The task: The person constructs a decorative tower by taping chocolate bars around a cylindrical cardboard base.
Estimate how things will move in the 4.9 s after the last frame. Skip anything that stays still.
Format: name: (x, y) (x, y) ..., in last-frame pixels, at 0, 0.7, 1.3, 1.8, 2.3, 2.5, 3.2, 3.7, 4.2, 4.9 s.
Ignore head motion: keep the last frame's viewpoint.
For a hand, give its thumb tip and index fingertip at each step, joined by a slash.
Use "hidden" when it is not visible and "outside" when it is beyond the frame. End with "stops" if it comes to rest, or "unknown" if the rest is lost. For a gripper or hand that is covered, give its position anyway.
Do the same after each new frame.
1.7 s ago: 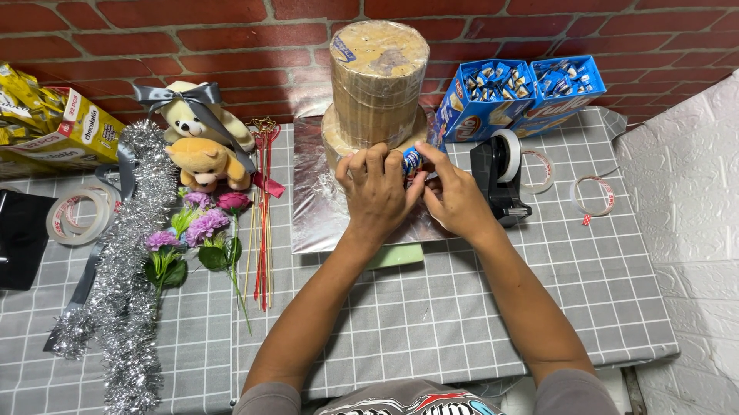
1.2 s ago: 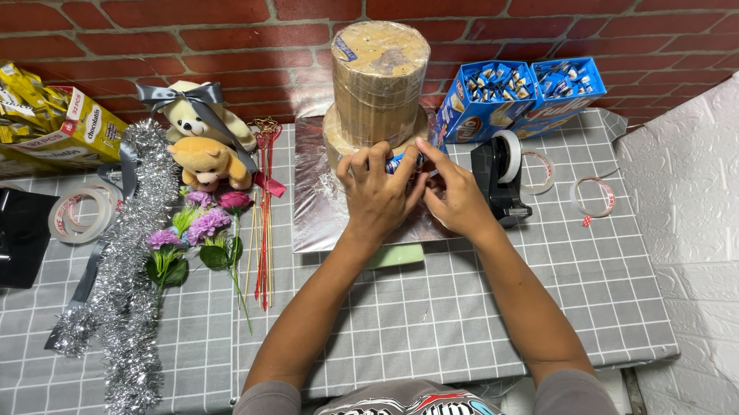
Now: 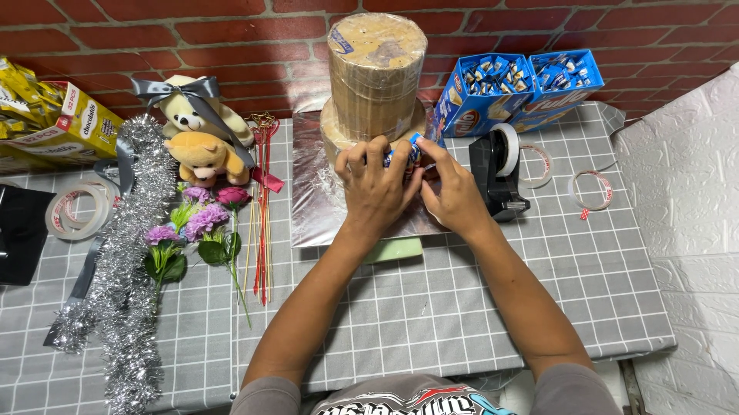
left hand: (420, 164)/(404, 145) (420, 165)/(409, 144) (419, 164)/(407, 145) (418, 164)/(407, 145) (418, 165)/(407, 145) (418, 165)/(407, 144) (420, 163)/(407, 143) (421, 162)/(407, 143) (421, 165)/(406, 145) (421, 164)/(396, 164)
right hand: (421, 180)/(416, 142) (524, 186)/(527, 177) (518, 190)/(517, 188) (521, 218)/(526, 209) (507, 229)/(505, 226) (491, 204)/(487, 198) (425, 144)/(424, 140) (419, 144)/(416, 132) (419, 142)/(420, 136) (431, 146)/(410, 136)

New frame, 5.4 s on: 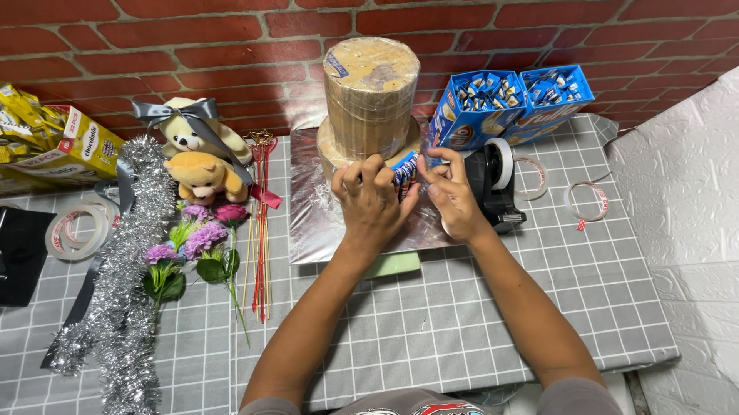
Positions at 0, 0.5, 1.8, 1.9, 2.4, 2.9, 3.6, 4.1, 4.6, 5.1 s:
blue Fullo wafer bar: (412, 169) (415, 171) (416, 171) (416, 171) (416, 171) (419, 183) stops
left hand: (416, 182)/(391, 180) (417, 185)/(392, 176) (414, 192)/(400, 164) (415, 193)/(401, 166) (419, 199)/(408, 172) (440, 225)/(444, 224) (425, 220)/(425, 222) (409, 227)/(409, 233) (413, 231)/(429, 206) (404, 225)/(409, 222)
right hand: (431, 186)/(416, 160) (512, 197)/(515, 190) (514, 235)/(518, 227) (510, 234)/(513, 227) (511, 237)/(494, 224) (475, 231)/(442, 216) (434, 210)/(433, 207) (434, 210)/(431, 210) stops

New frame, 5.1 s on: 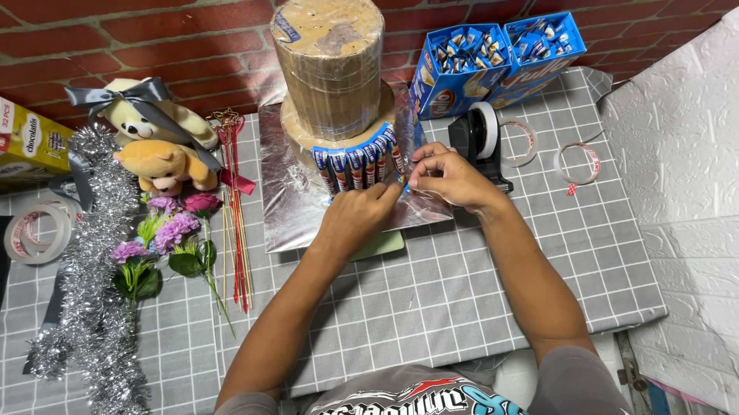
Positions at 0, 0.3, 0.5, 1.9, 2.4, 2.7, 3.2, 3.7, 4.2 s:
left hand: (385, 201)/(390, 197) (393, 197)/(402, 195) (392, 197)/(399, 196) (382, 212)/(379, 207) (397, 203)/(393, 203) (395, 200)/(389, 204) (385, 158)/(363, 128) (395, 158)/(374, 118) (394, 167)/(374, 119)
right hand: (413, 186)/(412, 185) (415, 183)/(414, 184) (415, 184)/(413, 185) (409, 190)/(410, 191) (412, 184)/(413, 187) (410, 186)/(412, 187) (408, 187)/(412, 184) (402, 187)/(407, 184) (398, 186)/(405, 187)

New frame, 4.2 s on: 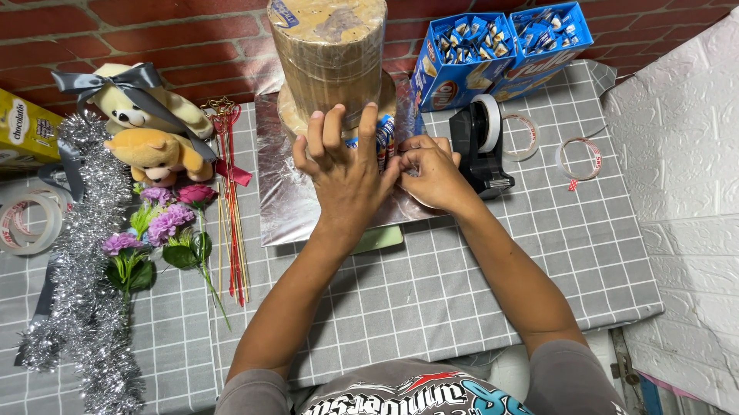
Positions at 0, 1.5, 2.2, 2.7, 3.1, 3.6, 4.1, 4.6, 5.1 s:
blue Fullo wafer bar: (389, 136) (388, 141) (385, 148) (383, 148) (379, 160) stops
left hand: (391, 158)/(371, 107) (384, 177)/(374, 123) (382, 213)/(384, 188) (383, 212)/(386, 189) (380, 220)/(381, 190) (384, 219)/(377, 191) (343, 219)/(355, 197) (305, 191)/(321, 147) (308, 191)/(323, 142)
right hand: (395, 177)/(402, 179) (386, 179)/(400, 177) (395, 174)/(401, 175) (396, 171)/(404, 154) (414, 178)/(398, 173) (410, 204)/(393, 186) (418, 175)/(406, 160) (417, 168)/(386, 125) (414, 168)/(380, 127)

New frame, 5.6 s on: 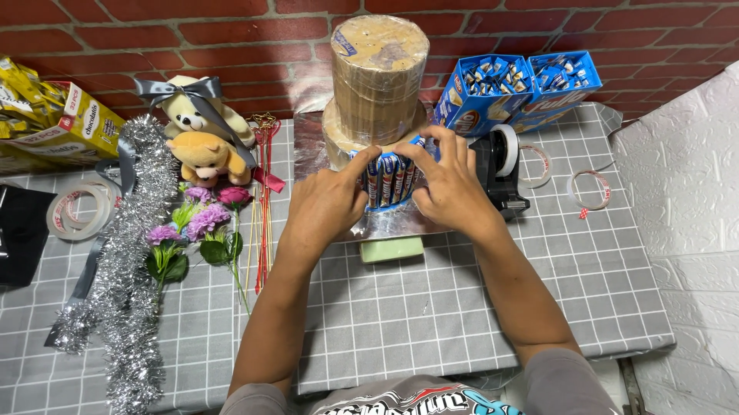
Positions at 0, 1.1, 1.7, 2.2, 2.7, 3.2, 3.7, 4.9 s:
blue Fullo wafer bar: hidden hidden (516, 46) (387, 128) (323, 176) (340, 179) (346, 178) (348, 179)
left hand: (355, 191)/(375, 149) (296, 174)/(292, 176) (322, 177)/(319, 184) (337, 144)/(340, 136) (309, 141)/(315, 136) (340, 160)/(342, 148) (346, 156)/(333, 138) (345, 172)/(347, 146)
right hand: (429, 193)/(397, 149) (475, 77)/(480, 79) (576, 25)/(578, 31) (447, 120)/(463, 124) (383, 205)/(375, 179) (390, 201)/(379, 176) (393, 199)/(383, 174) (373, 184)/(353, 151)

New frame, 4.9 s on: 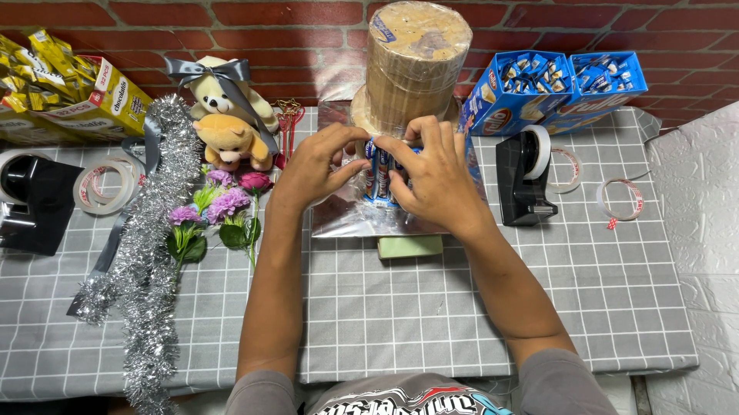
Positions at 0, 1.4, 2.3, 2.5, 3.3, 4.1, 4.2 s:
right hand: (397, 176)/(379, 141) (396, 185)/(382, 141) (407, 185)/(382, 141) (409, 188)/(390, 136) (547, 204)/(545, 197) (541, 225)/(542, 218) (542, 225)/(543, 220)

